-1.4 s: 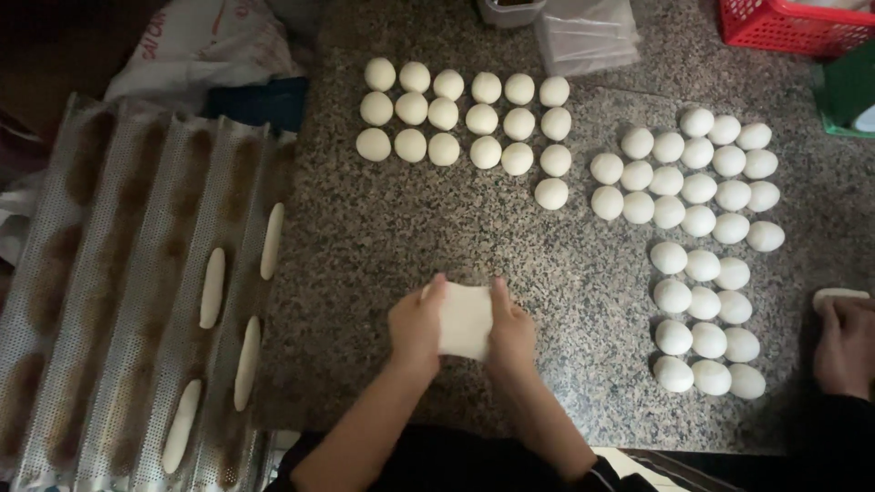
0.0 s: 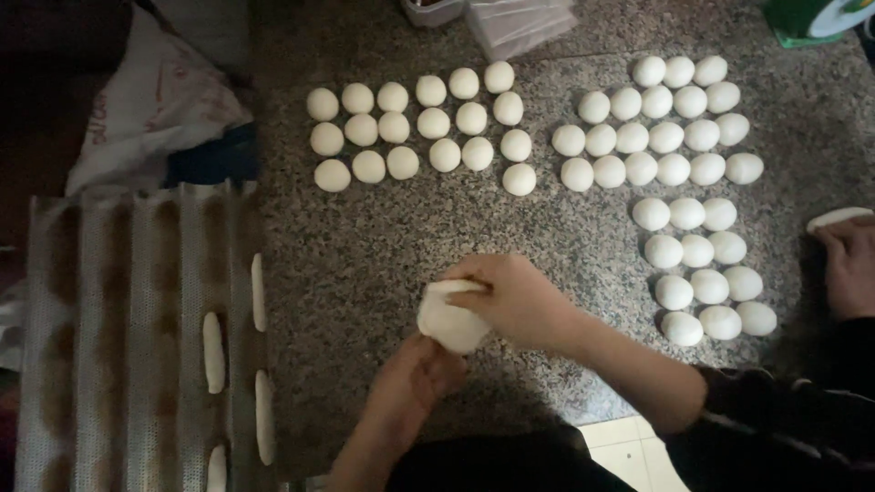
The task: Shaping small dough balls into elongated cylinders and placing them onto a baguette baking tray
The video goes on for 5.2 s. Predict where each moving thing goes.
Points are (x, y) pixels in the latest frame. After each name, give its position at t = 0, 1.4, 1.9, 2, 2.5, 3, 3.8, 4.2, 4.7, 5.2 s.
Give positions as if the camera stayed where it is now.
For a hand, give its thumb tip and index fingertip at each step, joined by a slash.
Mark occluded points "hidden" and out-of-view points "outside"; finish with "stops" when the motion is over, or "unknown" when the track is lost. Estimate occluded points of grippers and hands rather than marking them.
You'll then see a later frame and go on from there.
white dough piece: (453, 316) (456, 289) (448, 279) (453, 278) (449, 291) (451, 295) (454, 308) (454, 318) hidden hidden
left hand: (432, 341)/(445, 337) (458, 305)/(444, 277) (459, 324)/(450, 285) (455, 318)/(444, 284) (456, 332)/(458, 301) (464, 340)/(457, 308) (458, 345)/(454, 309) (466, 360)/(462, 331) (461, 302)/(445, 271) (461, 251)/(419, 211)
right hand: (453, 298)/(442, 290) (468, 281)/(468, 274) (464, 306)/(460, 290) (463, 311)/(458, 285) (455, 327)/(451, 307) (459, 338)/(454, 307) (478, 334)/(470, 302) (469, 362)/(462, 332) (437, 321)/(442, 277) (456, 241)/(448, 196)

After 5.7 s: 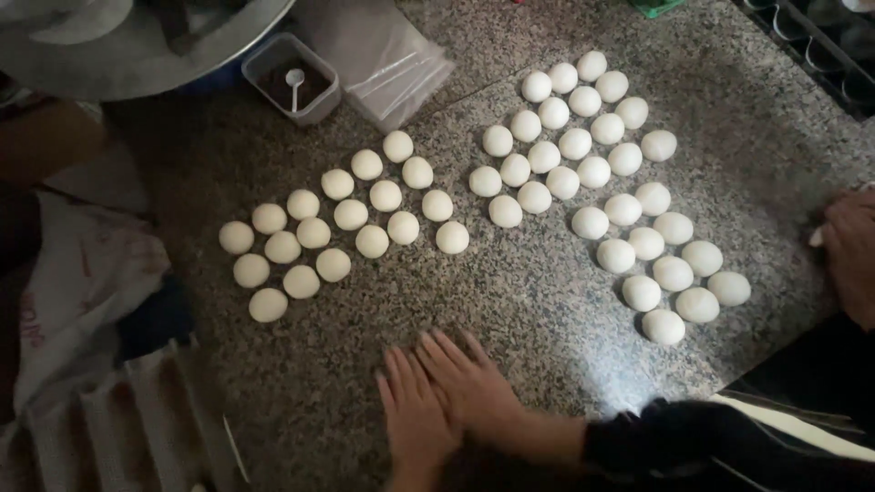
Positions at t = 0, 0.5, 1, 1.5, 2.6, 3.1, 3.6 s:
white dough piece: hidden (454, 412) hidden hidden (441, 475) (231, 461) (157, 391)
left hand: (444, 391)/(413, 352) (492, 442)/(450, 391) (436, 357)/(393, 302) (448, 352)/(410, 302) outside/(447, 466) (212, 461)/(246, 454) (136, 387)/(155, 379)
right hand: (429, 389)/(415, 351) (459, 433)/(446, 389) (421, 348)/(400, 302) (410, 339)/(397, 292) (450, 478)/(451, 470) (397, 442)/(380, 385) (394, 438)/(381, 378)

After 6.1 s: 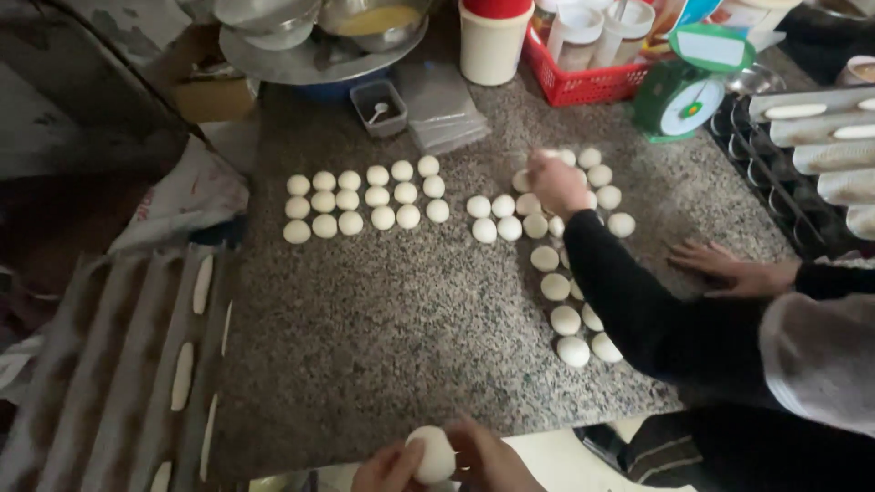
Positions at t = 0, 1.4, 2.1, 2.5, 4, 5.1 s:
white dough piece: (431, 454) (306, 323) (372, 354) (366, 363) (379, 316) (379, 315)
left hand: (418, 441)/(424, 448) (283, 315)/(296, 315) (334, 317)/(346, 341) (317, 347)/(339, 360) (386, 342)/(380, 312) (372, 339)/(372, 322)
right hand: (545, 170)/(529, 154) (297, 313)/(294, 340) (386, 304)/(378, 345) (359, 335)/(359, 347) (376, 330)/(372, 302) (377, 343)/(369, 322)

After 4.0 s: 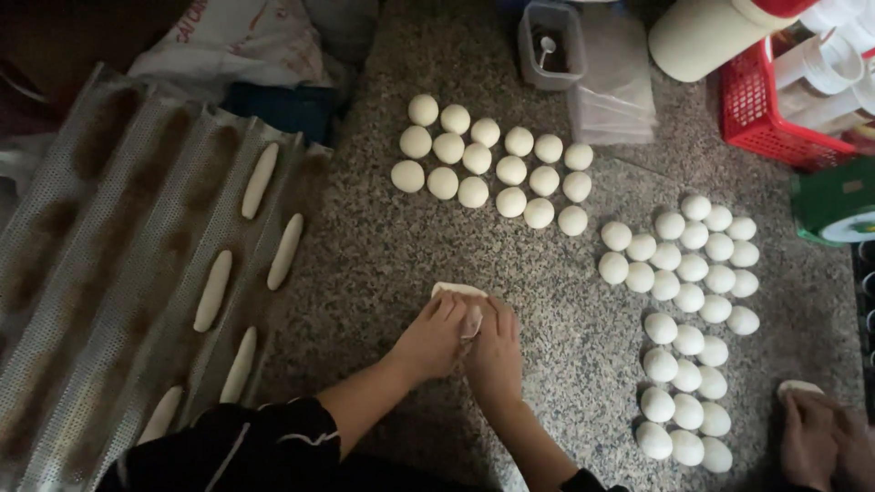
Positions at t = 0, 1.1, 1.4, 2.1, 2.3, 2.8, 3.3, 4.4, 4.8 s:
white dough piece: (462, 301) (458, 296) (455, 298) (454, 312) (455, 312) (454, 316) (452, 320) (465, 317) (441, 366)
left hand: (471, 344)/(477, 307) (455, 332)/(458, 310) (463, 323)/(462, 307) (446, 343)/(460, 320) (447, 343)/(457, 322) (449, 345)/(457, 328) (448, 354)/(457, 334) (456, 315)/(464, 304) (449, 394)/(439, 332)
right hand: (468, 329)/(476, 297) (461, 341)/(458, 312) (466, 343)/(468, 312) (457, 354)/(456, 330) (459, 351)/(459, 325) (450, 359)/(458, 331) (446, 366)/(458, 334) (477, 324)/(464, 308) (421, 374)/(436, 336)

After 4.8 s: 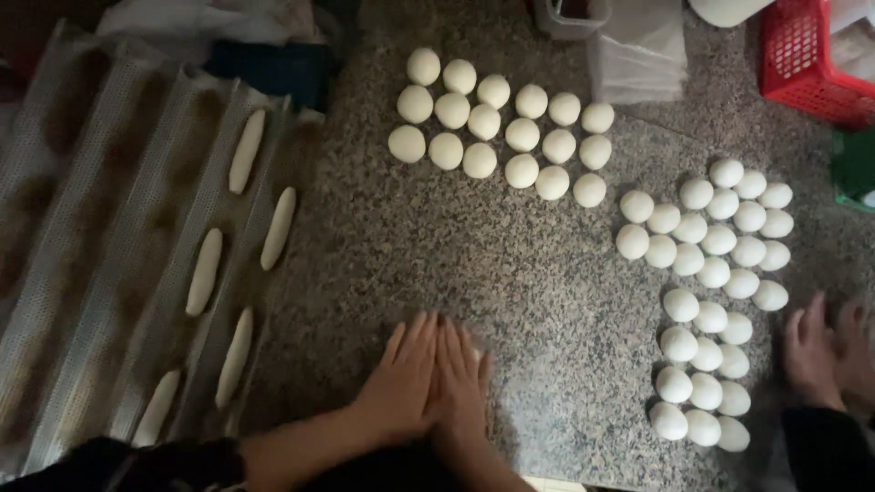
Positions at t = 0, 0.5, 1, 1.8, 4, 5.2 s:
white dough piece: (444, 358) hidden hidden (434, 337) (115, 320) hidden
left hand: (453, 388)/(442, 322) (462, 350)/(473, 300) (501, 289)/(481, 228) (476, 387)/(462, 352) (96, 366)/(116, 321) unknown
right hand: (424, 365)/(439, 325) (445, 338)/(452, 292) (463, 288)/(483, 224) (447, 372)/(468, 323) (561, 373)/(564, 371) (515, 319)/(474, 330)

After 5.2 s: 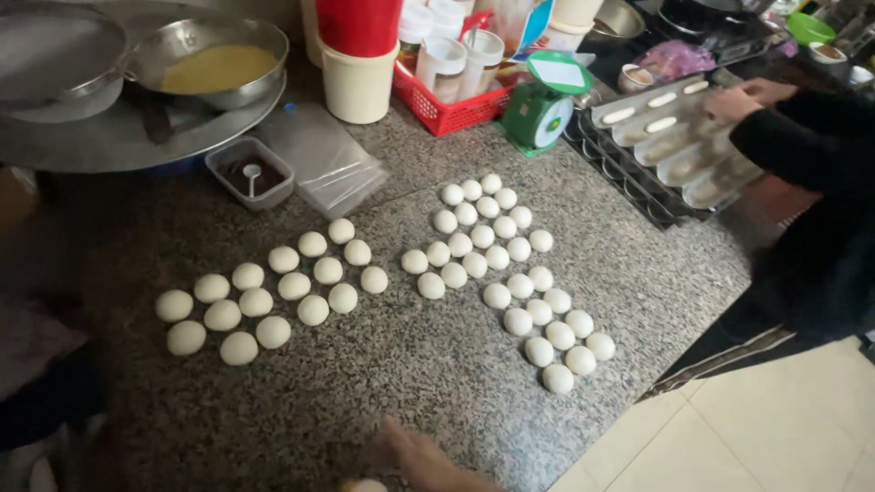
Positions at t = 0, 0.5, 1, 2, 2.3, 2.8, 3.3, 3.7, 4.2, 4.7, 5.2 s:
white dough piece: hidden (354, 457) (296, 440) (355, 471) outside (318, 431) (341, 441) (319, 422) (322, 426) (321, 430) (340, 435)
right hand: (389, 417)/(371, 455) (344, 413)/(365, 443) (331, 420)/(358, 369) (369, 400)/(327, 475) (347, 462)/(350, 475) (327, 471)/(330, 479) (351, 429)/(328, 398) (365, 449)/(340, 421) (359, 452)/(340, 429) (364, 448)/(337, 424) (364, 446)/(337, 422)

